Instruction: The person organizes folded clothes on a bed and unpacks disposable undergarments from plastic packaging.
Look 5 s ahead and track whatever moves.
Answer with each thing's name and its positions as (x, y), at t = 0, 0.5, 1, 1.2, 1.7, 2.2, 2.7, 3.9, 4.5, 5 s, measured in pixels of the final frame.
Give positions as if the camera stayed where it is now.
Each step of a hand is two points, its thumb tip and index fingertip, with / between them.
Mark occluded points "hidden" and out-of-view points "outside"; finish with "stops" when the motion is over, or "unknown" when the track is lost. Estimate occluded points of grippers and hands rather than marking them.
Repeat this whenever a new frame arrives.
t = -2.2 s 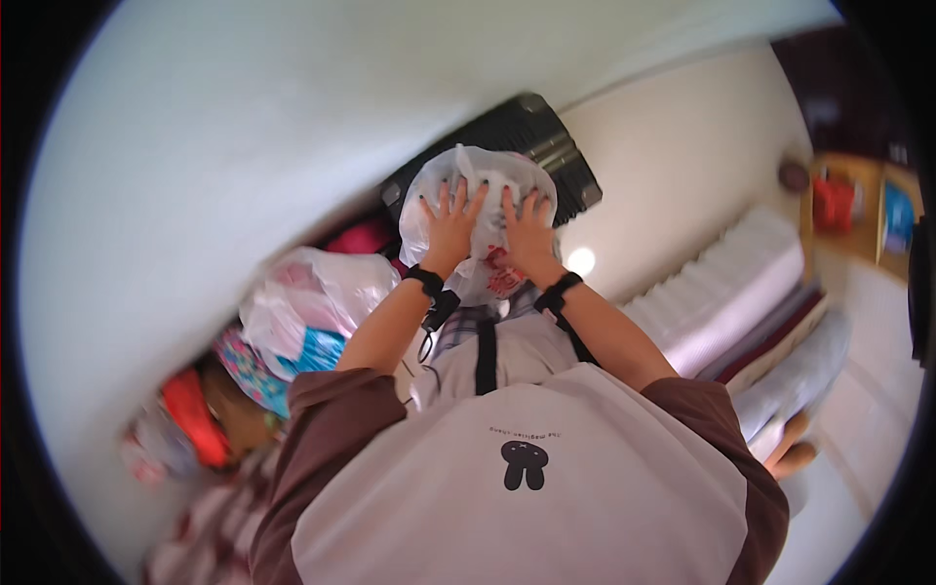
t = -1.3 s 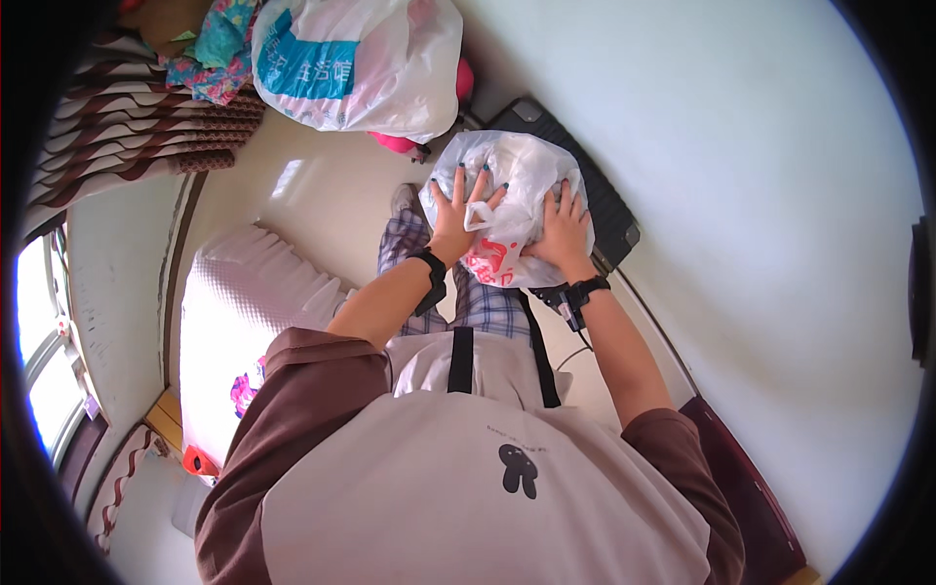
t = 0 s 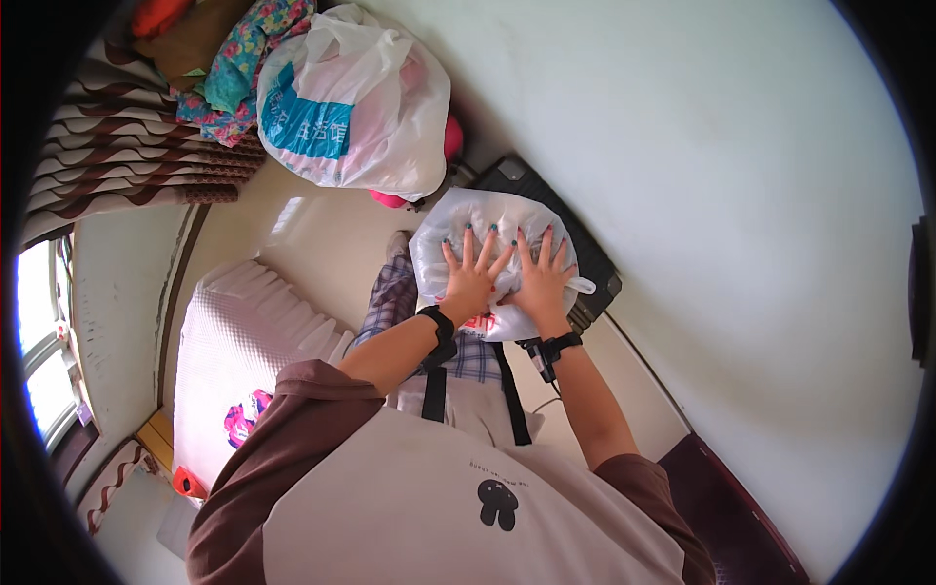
white plastic bag with red print: (494, 263) (493, 261) (493, 258) (487, 262) (332, 143) (289, 52) (325, 40) hidden hidden hidden
left hand: (490, 295)/(510, 244) (497, 287)/(511, 241) (396, 248)/(399, 217) (260, 286)/(255, 267) (200, 329)/(197, 315) (204, 242)/(195, 211) (343, 97)/(323, 53) (137, 406)/(124, 416) (110, 500)/(95, 458) (87, 288)/(93, 282)
right hand: (507, 295)/(520, 229) (510, 286)/(521, 226) (509, 291)/(516, 249) (531, 272)/(522, 256) (473, 48)/outside (301, 51)/outside (342, 88)/(336, 33) (124, 364)/(150, 387) (142, 333)/(142, 328) (70, 285)/(83, 289)

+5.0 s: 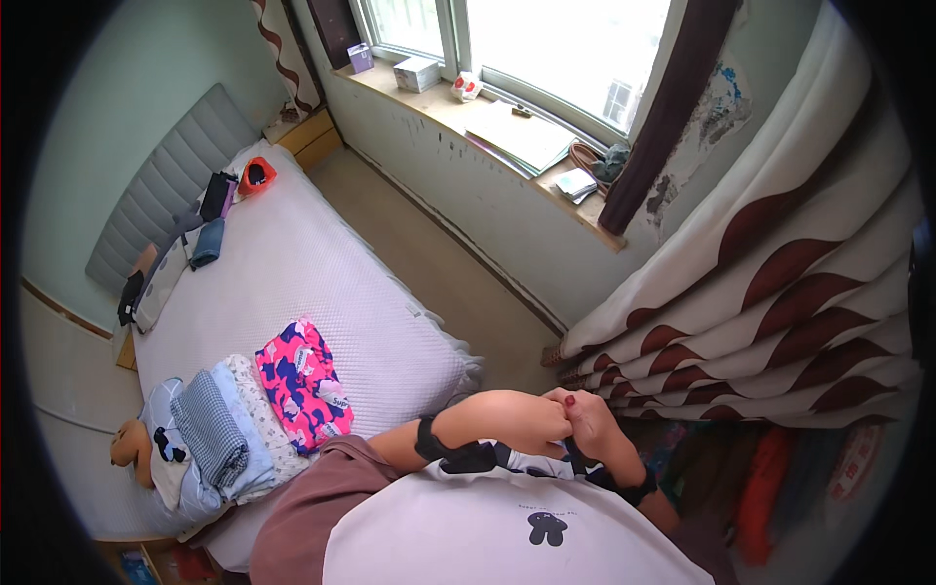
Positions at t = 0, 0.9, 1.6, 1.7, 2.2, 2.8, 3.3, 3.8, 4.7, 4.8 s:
orange plastic bag: (257, 175) (257, 175) (257, 175) (257, 175) (257, 175) (253, 176) (278, 120) (295, 130) (419, 373) (445, 405)
left hand: (545, 457)/(545, 440) (361, 205)/(369, 220) (250, 207)/(254, 205) (250, 206)/(247, 202) (248, 191)/(259, 190) (302, 143)/(302, 149) (297, 139)/(299, 135) (319, 122)/(330, 111) (489, 379)/(512, 366) (545, 443)/(545, 421)
right hand: (563, 399)/(543, 400) (403, 127)/(409, 123) (287, 99)/(294, 93) (285, 100)/(284, 103) (260, 149)/(259, 151) (245, 177)/(245, 177) (268, 101)/(270, 100) (248, 139)/(256, 189) (359, 404)/(377, 426) (384, 431)/(400, 449)

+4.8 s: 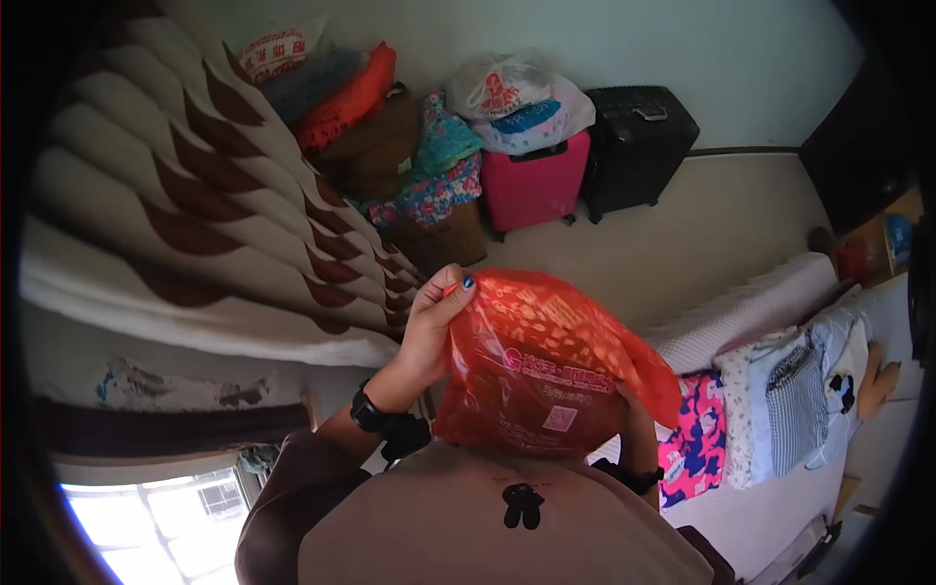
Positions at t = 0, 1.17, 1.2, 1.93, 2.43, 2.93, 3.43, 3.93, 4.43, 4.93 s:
orange plastic bag: (544, 366) (522, 165) (520, 162) (475, 69) (481, 74) (474, 73) (474, 73) hidden hidden hidden
left hand: (467, 272)/(455, 293) (489, 175)/(499, 185) (489, 174)/(499, 184) (430, 71)/(433, 71) (492, 98)/(492, 73) (590, 137)/(590, 128) (709, 218)/(728, 205) (742, 173)/(749, 185) (783, 235)/(785, 232) (869, 337)/(871, 354)
right hand: (621, 369)/(616, 345) (564, 158)/(551, 148) (560, 156)/(547, 145) (507, 52)/(507, 60) (603, 177)/(605, 181) (663, 170)/(668, 168) (730, 180)/(728, 168) (631, 410)/(626, 418) (649, 525)/(649, 523) (807, 411)/(814, 406)

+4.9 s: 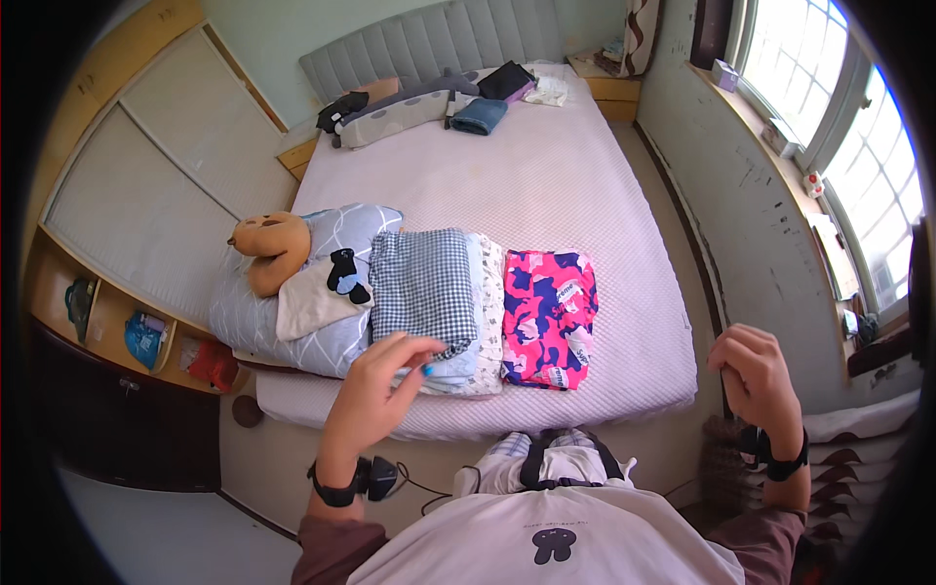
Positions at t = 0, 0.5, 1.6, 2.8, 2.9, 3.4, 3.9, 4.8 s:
right hand: (728, 361)/(727, 364) (700, 521)/(698, 515) (792, 406)/(797, 386) (720, 139)/(729, 146) (704, 132)/(712, 135) (694, 128)/(693, 132) (573, 54)/(573, 56) (540, 125)/(549, 125)

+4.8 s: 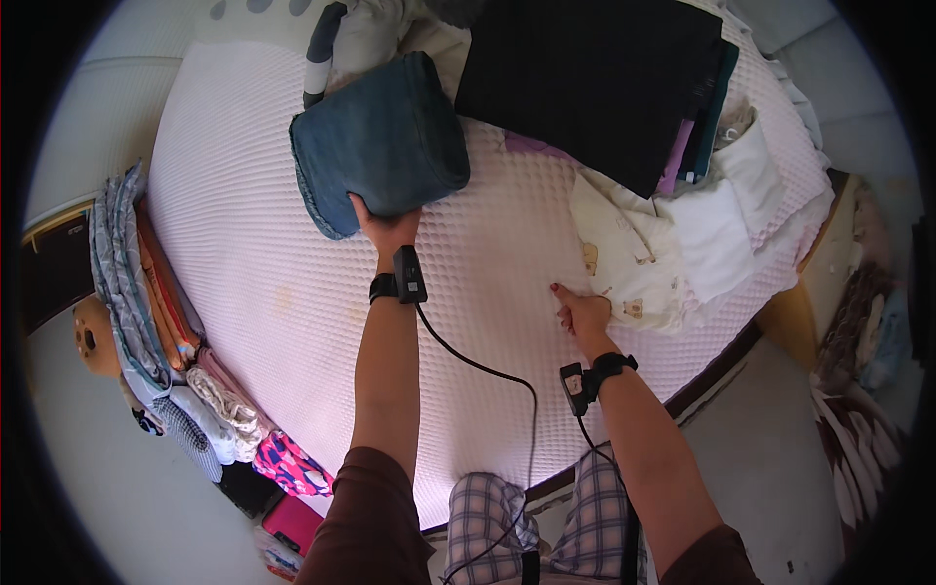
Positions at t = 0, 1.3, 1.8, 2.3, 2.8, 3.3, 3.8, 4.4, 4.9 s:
folded blue jeans: (380, 143) (396, 369) (410, 362) (377, 389) (377, 389) (377, 389) (384, 379) stops
folded black garment: (592, 80) (583, 71) (580, 80) (381, 530) (315, 543) (266, 481) (266, 481) (266, 481) (270, 473)
left hand: (347, 190)/(379, 168) (412, 406)/(425, 387) (421, 402)/(434, 383) (441, 513)/(463, 486) (343, 554)/(334, 538) (314, 486)/(319, 480) (389, 404)/(390, 387) (358, 504)/(360, 497) (287, 479)/(296, 466)
right hand: (552, 284)/(563, 310) (681, 21)/(720, 48) (631, 68)/(636, 35) outside/(380, 580) (326, 568)/(319, 548) (402, 490)/(410, 484) (431, 362)/(449, 333) (367, 422)/(383, 419) (375, 413)/(393, 421)

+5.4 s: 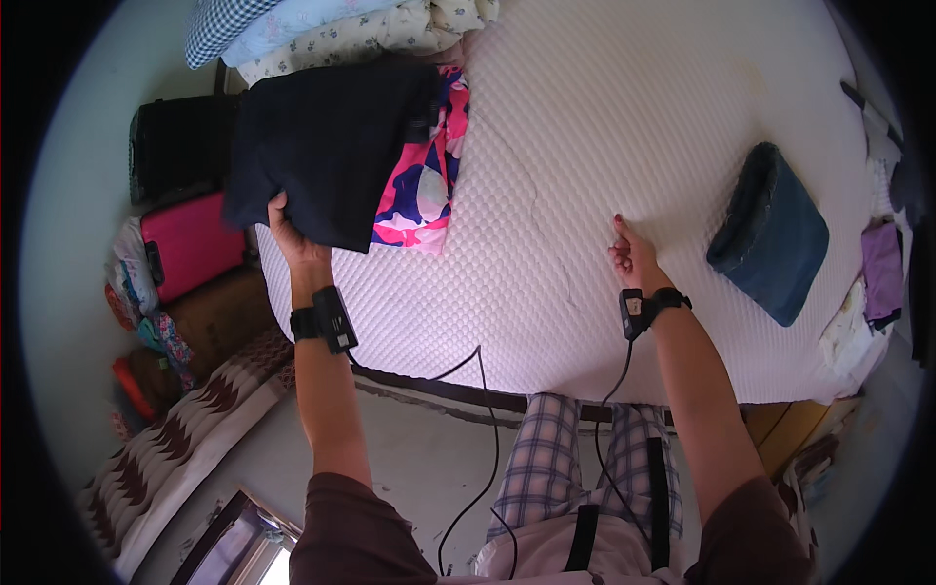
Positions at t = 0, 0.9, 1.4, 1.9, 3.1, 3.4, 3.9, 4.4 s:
folded blue jeans: (769, 234) (769, 234) (769, 234) (769, 234) (775, 232) (772, 236) (578, 316) (276, 149)
folded black garment: (325, 154) (532, 470) (504, 403) (300, 157) (344, 131) (344, 131) (344, 131) hidden
left hand: (276, 194)/(290, 171) (443, 447)/(457, 405) (449, 394)/(473, 365) (287, 213)/(299, 186) (710, 232)/(682, 194) (735, 229)/(722, 228) (490, 339)/(509, 321) (247, 213)/(266, 182)
right hand: (616, 213)/(618, 240) (646, 358)/(553, 375) (561, 381)/(541, 340) (725, 314)/(701, 306) (787, 252)/(784, 257) (785, 263)/(772, 255) (628, 322)/(622, 281) (328, 121)/(351, 85)

